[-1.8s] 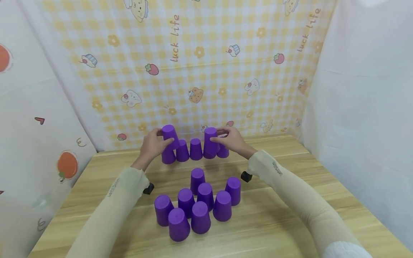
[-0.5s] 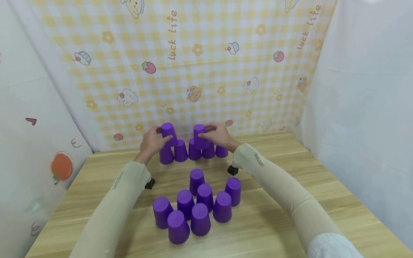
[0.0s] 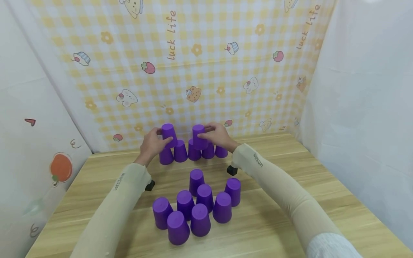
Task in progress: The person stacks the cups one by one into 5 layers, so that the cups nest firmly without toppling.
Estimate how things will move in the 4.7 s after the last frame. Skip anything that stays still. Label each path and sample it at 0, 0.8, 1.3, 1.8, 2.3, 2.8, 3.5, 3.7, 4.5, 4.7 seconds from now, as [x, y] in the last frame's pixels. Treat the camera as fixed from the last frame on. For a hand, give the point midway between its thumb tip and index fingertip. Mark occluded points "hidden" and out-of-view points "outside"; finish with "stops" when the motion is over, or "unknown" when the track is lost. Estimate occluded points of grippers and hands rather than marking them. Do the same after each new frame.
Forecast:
purple plastic cup: [199, 137] [197, 135] [193, 134] [188, 133] [187, 134] stops
purple plastic cup: [163, 213] [163, 213] [163, 213] [163, 213] [163, 213] [163, 213] [162, 213] [162, 213] [166, 200] [167, 197]
left hand: [163, 134] [159, 140] [159, 148] [162, 157] [167, 173] [162, 194] [158, 212] [158, 213] [164, 201] [165, 198]
right hand: [197, 131] [195, 130] [191, 129] [187, 128] [185, 129] [184, 129] [183, 130] [184, 132] [200, 147] [205, 151]

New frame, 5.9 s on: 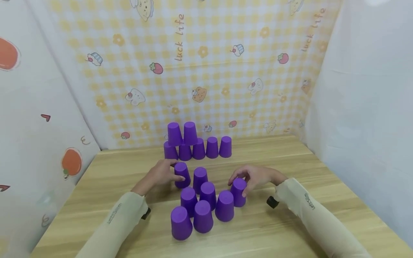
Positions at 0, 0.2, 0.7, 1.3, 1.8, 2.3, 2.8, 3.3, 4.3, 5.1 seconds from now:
purple plastic cup: [182, 176] [184, 174] [187, 169] [193, 164] [198, 161] [200, 160] [204, 157] [204, 147] [208, 135] [209, 134]
purple plastic cup: [239, 192] [237, 187] [232, 177] [228, 170] [225, 167] [225, 166] [224, 157] [224, 147] [223, 135] [223, 134]
left hand: [180, 173] [182, 172] [186, 169] [191, 163] [195, 160] [198, 159] [201, 154] [202, 145] [205, 132] [207, 129]
right hand: [234, 191] [233, 187] [229, 175] [225, 169] [223, 166] [222, 167] [220, 156] [220, 145] [221, 133] [221, 132]

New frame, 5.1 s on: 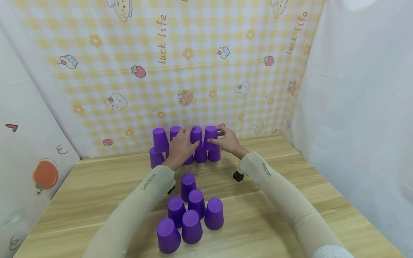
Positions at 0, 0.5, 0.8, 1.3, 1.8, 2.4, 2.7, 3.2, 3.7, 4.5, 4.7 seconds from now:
purple plastic cup: [188, 186] [188, 186] [188, 186] [188, 186] [188, 186] [188, 186] [188, 186] [188, 186] [188, 187] [179, 182] [179, 182]
left hand: [194, 133] [194, 134] [194, 133] [192, 133] [191, 132] [183, 143] [182, 157] [187, 181] [188, 185] [177, 177] [177, 178]
right hand: [208, 136] [208, 135] [208, 134] [207, 134] [207, 133] [207, 132] [207, 133] [211, 133] [211, 145] [208, 178] [206, 190]

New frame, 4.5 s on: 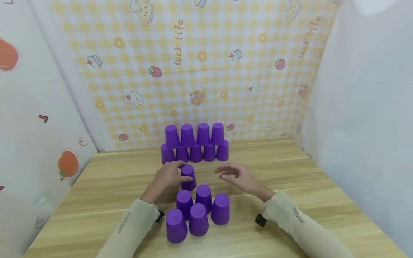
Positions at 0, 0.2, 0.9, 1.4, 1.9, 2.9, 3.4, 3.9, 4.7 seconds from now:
purple plastic cup: [188, 178] [188, 178] [188, 177] [188, 178] [188, 176] [188, 175] [188, 174] [188, 173] [190, 167]
purple plastic cup: [221, 209] [221, 209] [221, 209] [218, 196] [219, 188] [216, 178] [213, 173] [208, 169] [205, 164]
right hand: [217, 174] [215, 185] [218, 204] [215, 193] [216, 188] [213, 177] [211, 173] [205, 169] [202, 164]

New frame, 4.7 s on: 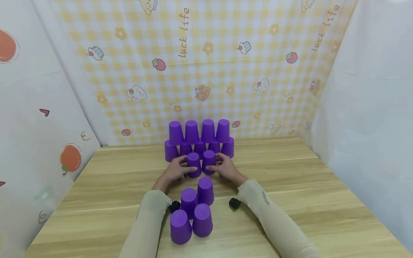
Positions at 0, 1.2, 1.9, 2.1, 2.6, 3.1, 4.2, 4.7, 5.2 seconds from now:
purple plastic cup: [194, 165] [191, 158] [187, 145] [185, 142] [183, 131] [184, 121] [179, 114] stops
purple plastic cup: [209, 162] [209, 153] [206, 143] [206, 139] [206, 130] [202, 122] [201, 112] stops
left hand: [193, 164] [189, 155] [183, 141] [181, 137] [180, 125] [181, 116] [174, 108] [175, 110] [173, 114]
right hand: [206, 163] [205, 153] [202, 142] [203, 138] [202, 130] [200, 120] [198, 111] [198, 111] [202, 109]

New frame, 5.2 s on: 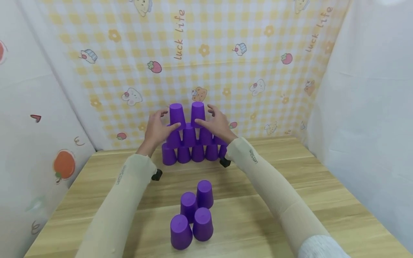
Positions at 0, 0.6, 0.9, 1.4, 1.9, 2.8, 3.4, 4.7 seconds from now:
purple plastic cup: [189, 206] [189, 206] [189, 206] [189, 206] [189, 206] [190, 202] [191, 194] [192, 176]
purple plastic cup: [205, 194] [205, 194] [205, 194] [205, 194] [205, 194] [207, 191] [208, 188] [209, 173]
left hand: [170, 117] [169, 139] [176, 150] [183, 167] [187, 183] [190, 199] [190, 192] [190, 172]
right hand: [199, 111] [204, 125] [203, 146] [202, 174] [201, 188] [201, 189] [204, 187] [205, 173]

